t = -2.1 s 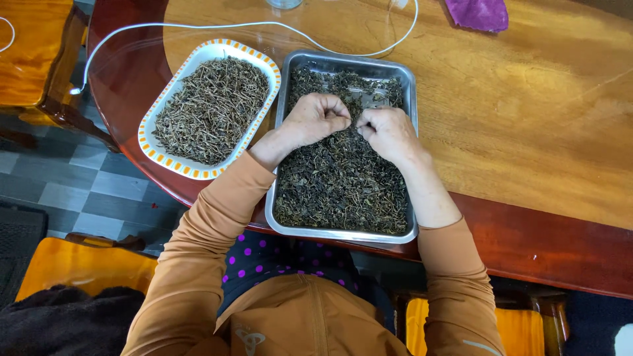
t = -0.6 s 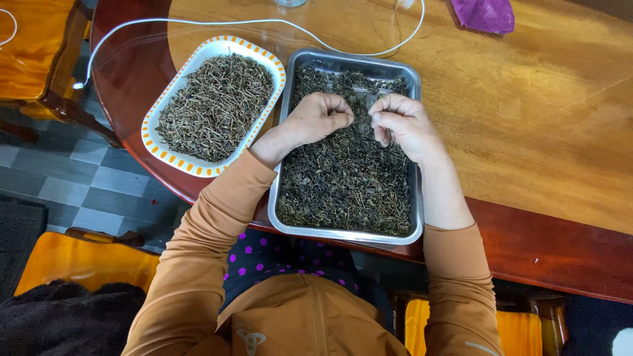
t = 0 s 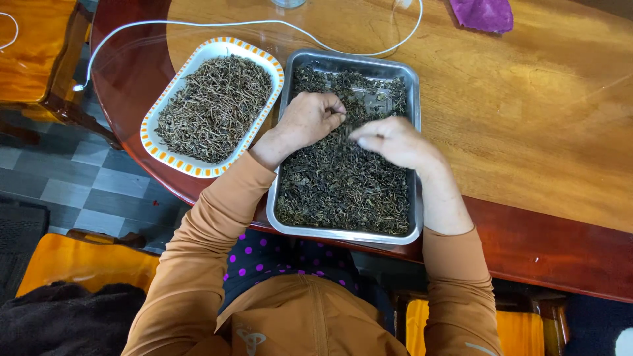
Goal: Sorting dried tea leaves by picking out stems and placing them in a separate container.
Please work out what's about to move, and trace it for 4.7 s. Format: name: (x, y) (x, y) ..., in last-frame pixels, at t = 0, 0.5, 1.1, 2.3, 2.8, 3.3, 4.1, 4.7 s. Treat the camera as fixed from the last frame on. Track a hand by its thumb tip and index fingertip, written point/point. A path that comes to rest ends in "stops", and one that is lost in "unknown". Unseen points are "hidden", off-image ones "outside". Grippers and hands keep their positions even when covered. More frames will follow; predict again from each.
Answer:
left hand: (341, 116)/(344, 112) (346, 136)/(347, 129) (344, 123)/(346, 124) (348, 99)/(349, 97) (351, 121)/(354, 115) (352, 127)/(357, 122) (347, 136)/(352, 130) (343, 139)/(344, 140)
right hand: (359, 138)/(350, 136) (364, 131)/(360, 129) (354, 134)/(349, 132) (358, 128)/(352, 121) (385, 123)/(383, 131) (384, 140)/(382, 138) (393, 142)/(387, 141) (389, 116)/(385, 109)

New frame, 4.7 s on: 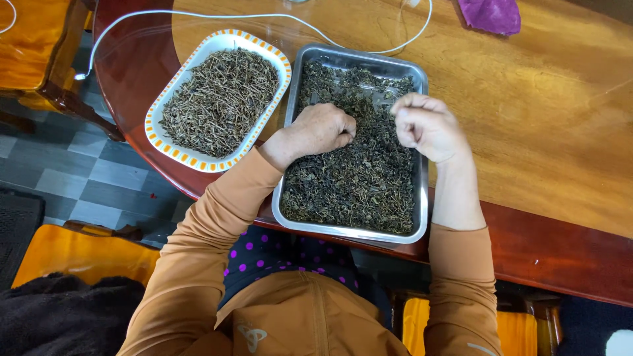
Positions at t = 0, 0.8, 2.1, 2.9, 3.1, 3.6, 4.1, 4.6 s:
left hand: (349, 137)/(350, 137) (358, 115)/(358, 115) (353, 142)/(355, 137) (341, 131)/(346, 120) (342, 122)/(346, 109) (345, 139)/(348, 137) (345, 138)/(349, 140) (350, 93)/(355, 96)
right hand: (398, 115)/(394, 108) (375, 126)/(372, 126) (361, 165)/(367, 163) (372, 141)/(367, 131) (370, 135)/(369, 133) (383, 127)/(380, 128) (384, 134)/(378, 133) (391, 127)/(389, 125)

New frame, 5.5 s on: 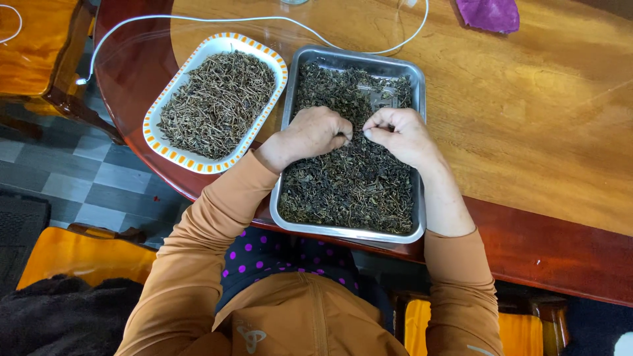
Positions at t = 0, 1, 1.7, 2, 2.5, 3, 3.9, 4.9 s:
left hand: (346, 136)/(352, 140) (352, 147)/(356, 150) (344, 99)/(350, 101) (350, 135)/(357, 135) (341, 150)/(349, 149) (348, 114)/(353, 116) (339, 143)/(341, 141) (352, 118)/(352, 118)
right hand: (367, 134)/(365, 129) (384, 120)/(384, 114) (363, 133)/(355, 135) (356, 153)/(353, 150) (367, 131)/(365, 131) (376, 130)/(371, 130) (392, 108)/(390, 110) (372, 126)/(364, 124)

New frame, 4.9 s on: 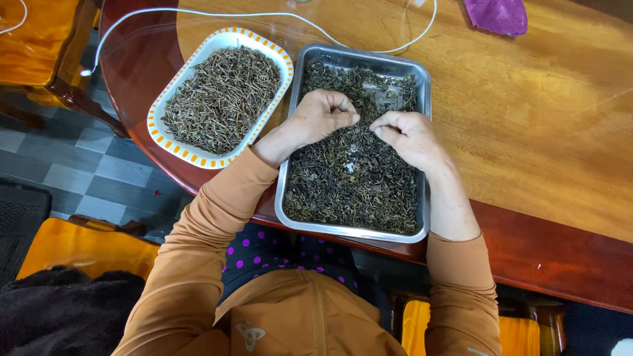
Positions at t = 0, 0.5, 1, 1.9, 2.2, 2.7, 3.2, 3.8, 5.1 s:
left hand: (358, 117)/(357, 118) (358, 114)/(358, 116) (352, 96)/(354, 103) (340, 132)/(365, 121) (336, 125)/(367, 95) (348, 120)/(371, 97) (338, 99)/(341, 92) (330, 91)/(322, 98) (340, 117)/(337, 118)
right hand: (377, 127)/(370, 124) (369, 132)/(363, 128) (394, 119)/(387, 113) (375, 132)/(371, 131) (356, 167)/(335, 161) (380, 138)/(370, 125) (400, 115)/(396, 105) (422, 102)/(428, 97) (365, 121)/(361, 116)

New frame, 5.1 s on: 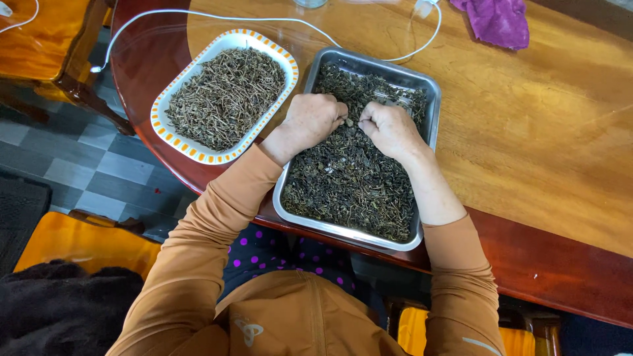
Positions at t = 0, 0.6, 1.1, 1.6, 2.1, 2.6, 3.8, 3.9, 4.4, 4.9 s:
left hand: (341, 119)/(337, 120) (348, 120)/(346, 121) (351, 99)/(351, 108) (352, 132)/(355, 127) (352, 135)/(352, 134) (359, 103)/(359, 104) (356, 132)/(357, 127) (355, 129)/(358, 125) (354, 129)/(358, 125) (374, 126)/(374, 122)
right hand: (365, 124)/(362, 119) (369, 121)/(366, 118) (404, 101)/(403, 112) (380, 119)/(373, 121) (385, 128)/(379, 126) (373, 132)/(368, 130) (370, 142)/(362, 142) (368, 147)/(363, 146) (380, 129)/(377, 130) (369, 125)/(370, 132)

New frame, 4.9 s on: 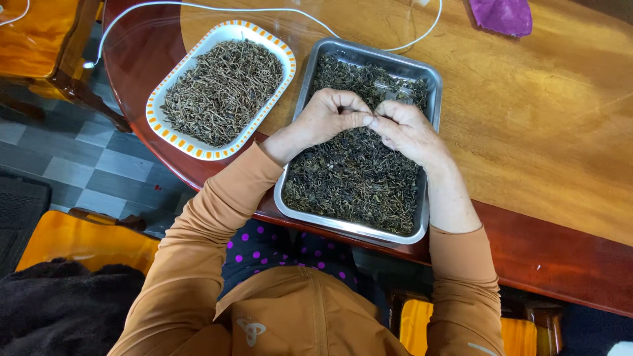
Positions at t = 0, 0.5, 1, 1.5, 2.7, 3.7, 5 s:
left hand: (375, 120)/(374, 115) (353, 80)/(355, 92) (362, 95)/(365, 92) (377, 92)/(380, 90) (367, 118)/(364, 116) (370, 112)/(372, 111) (346, 118)/(344, 119)
right hand: (370, 119)/(371, 126) (383, 144)/(378, 148) (378, 129)/(373, 128) (353, 140)/(353, 142) (399, 119)/(397, 119) (406, 112)/(404, 108) (399, 103)/(397, 107)

